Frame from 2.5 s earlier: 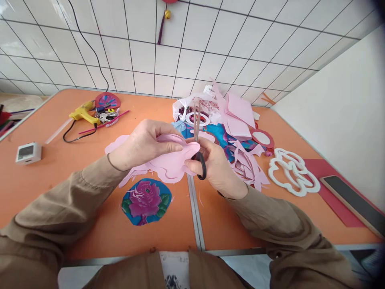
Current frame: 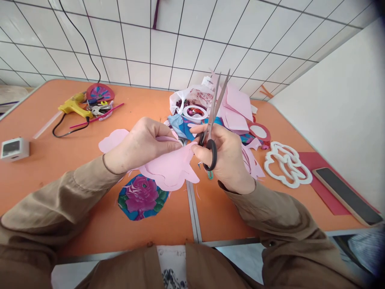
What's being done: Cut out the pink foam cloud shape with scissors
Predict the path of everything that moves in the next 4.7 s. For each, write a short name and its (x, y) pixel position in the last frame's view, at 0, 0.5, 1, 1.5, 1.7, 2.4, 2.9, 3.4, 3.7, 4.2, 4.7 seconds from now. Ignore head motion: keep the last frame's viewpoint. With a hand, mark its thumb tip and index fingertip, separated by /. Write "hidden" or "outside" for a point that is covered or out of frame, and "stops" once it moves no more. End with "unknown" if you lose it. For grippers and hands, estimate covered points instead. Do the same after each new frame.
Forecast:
black-handled scissors: (210, 126) (208, 128) (201, 133) (202, 132) (203, 129) (201, 131) (200, 130) (201, 133) (202, 132) (204, 148) (187, 145)
pink foam cloud cutout with pointed tabs: (171, 165) (170, 166) (172, 176) (175, 179) (173, 178) (176, 173) (176, 168) (177, 174) (178, 175) (169, 133) (165, 129)
left hand: (181, 145)/(174, 153) (182, 148)/(178, 153) (183, 163)/(176, 169) (184, 164)/(172, 169) (184, 162)/(171, 167) (184, 154)/(175, 159) (184, 152)/(177, 157) (189, 156)/(180, 161) (190, 157)/(179, 161) (166, 114)/(161, 126) (160, 109)/(158, 121)
right hand: (186, 146)/(192, 137) (187, 147)/(192, 138) (183, 154)/(185, 143) (184, 155)/(185, 142) (184, 152)/(185, 140) (190, 159)/(183, 137) (189, 159)/(182, 135) (192, 161)/(183, 142) (192, 161)/(181, 141) (198, 180)/(185, 160) (186, 162)/(176, 161)

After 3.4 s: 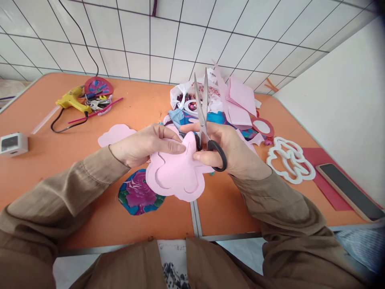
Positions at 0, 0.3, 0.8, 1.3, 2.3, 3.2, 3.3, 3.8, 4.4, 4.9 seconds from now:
black-handled scissors: (203, 126) (204, 126) (205, 141) (188, 139) (188, 141) (188, 142) (188, 142) stops
pink foam cloud cutout with pointed tabs: (177, 169) (179, 170) (169, 127) (165, 123) (161, 120) (162, 120) (162, 120) (165, 123) stops
left hand: (190, 150)/(180, 156) (190, 151)/(179, 156) (165, 106)/(160, 120) (159, 100)/(158, 114) (165, 105)/(164, 116) (164, 108)/(164, 120) (164, 109)/(164, 120) (162, 103)/(162, 116) (160, 100)/(159, 113) (161, 101)/(158, 114)
right hand: (193, 155)/(183, 136) (193, 155)/(182, 135) (200, 175)/(186, 155) (187, 156)/(176, 156) (185, 160)/(177, 156) (179, 163)/(176, 158) (179, 162)/(176, 157) (178, 163)/(176, 154) (177, 162)/(173, 154) (176, 163)/(174, 158)

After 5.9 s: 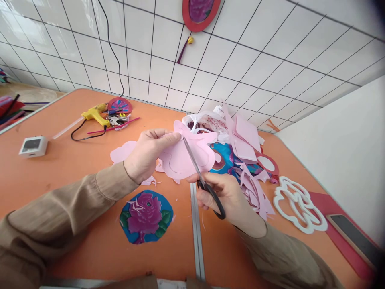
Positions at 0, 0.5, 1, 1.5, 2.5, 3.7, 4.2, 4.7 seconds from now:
left hand: (183, 134)/(178, 147) (182, 134)/(178, 146) (186, 138)/(181, 148) (186, 138)/(178, 149) (185, 138)/(177, 149) (187, 140)/(174, 154) (186, 142)/(177, 153) (186, 141)/(173, 154)

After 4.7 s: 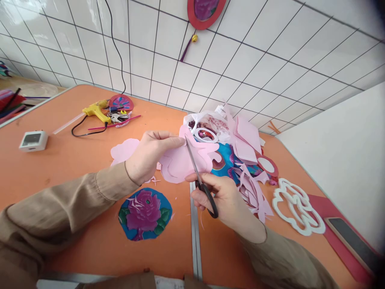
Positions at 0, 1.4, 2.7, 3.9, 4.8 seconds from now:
black-handled scissors: (197, 173) (233, 154) (225, 151) (238, 153) (234, 152)
pink foam cloud cutout with pointed tabs: (184, 158) (186, 199) (188, 196) (192, 192) (190, 193)
left hand: (188, 140)/(174, 151) (201, 186)/(192, 190) (204, 180)/(192, 185) (207, 173)/(194, 187) (208, 179)/(206, 176)
right hand: (187, 192)/(185, 185) (203, 185)/(211, 167) (205, 173)/(208, 160) (213, 174)/(217, 160) (209, 175)/(214, 161)

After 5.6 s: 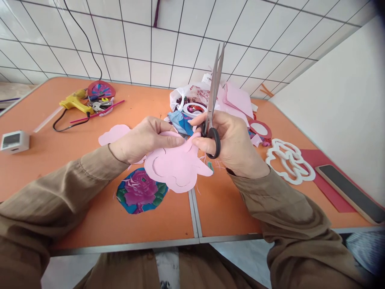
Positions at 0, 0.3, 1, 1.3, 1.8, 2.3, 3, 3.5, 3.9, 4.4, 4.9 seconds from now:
black-handled scissors: (210, 112) (209, 112) (208, 112) (217, 117) (217, 107) (201, 120) (197, 122) (211, 109) (189, 140) stops
pink foam cloud cutout with pointed tabs: (175, 163) (175, 165) (168, 166) (163, 163) (167, 147) (170, 162) (170, 166) (172, 161) (167, 125) (163, 123) (163, 124)
left hand: (186, 142)/(179, 151) (187, 147)/(177, 153) (185, 147)/(166, 151) (179, 148)/(169, 153) (176, 127)/(169, 136) (183, 145)/(166, 151) (191, 156)/(174, 160) (185, 141)/(176, 150) (160, 99)/(161, 113) (157, 96)/(157, 111) (158, 98)/(157, 114)
right hand: (185, 140)/(192, 127) (186, 141)/(191, 128) (199, 144)/(195, 131) (204, 147)/(200, 133) (196, 139)/(200, 125) (186, 145)/(187, 133) (179, 147)/(181, 134) (192, 138)/(193, 125) (183, 165)/(179, 156) (185, 157)/(181, 154) (182, 159)/(176, 151)

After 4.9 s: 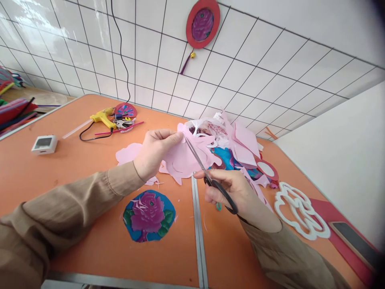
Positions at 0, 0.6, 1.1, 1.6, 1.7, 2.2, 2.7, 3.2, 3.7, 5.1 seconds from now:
black-handled scissors: (205, 171) (197, 171) stops
left hand: (188, 133)/(183, 145) (186, 135)/(181, 146) (186, 136)/(176, 149) (188, 140)/(180, 149) (189, 140)/(180, 149) (190, 138)/(180, 150) (190, 138)/(180, 150) (189, 139)/(180, 151) (188, 140)/(178, 151) (184, 135)/(182, 145)
right hand: (199, 191)/(191, 180) (190, 190)/(186, 179) (190, 187)/(185, 180) (188, 188)/(185, 183) (187, 187)/(186, 184) (186, 186)/(187, 185) (187, 187)/(185, 183) (186, 190)/(185, 181) (184, 187)/(185, 181) (197, 188)/(186, 186)

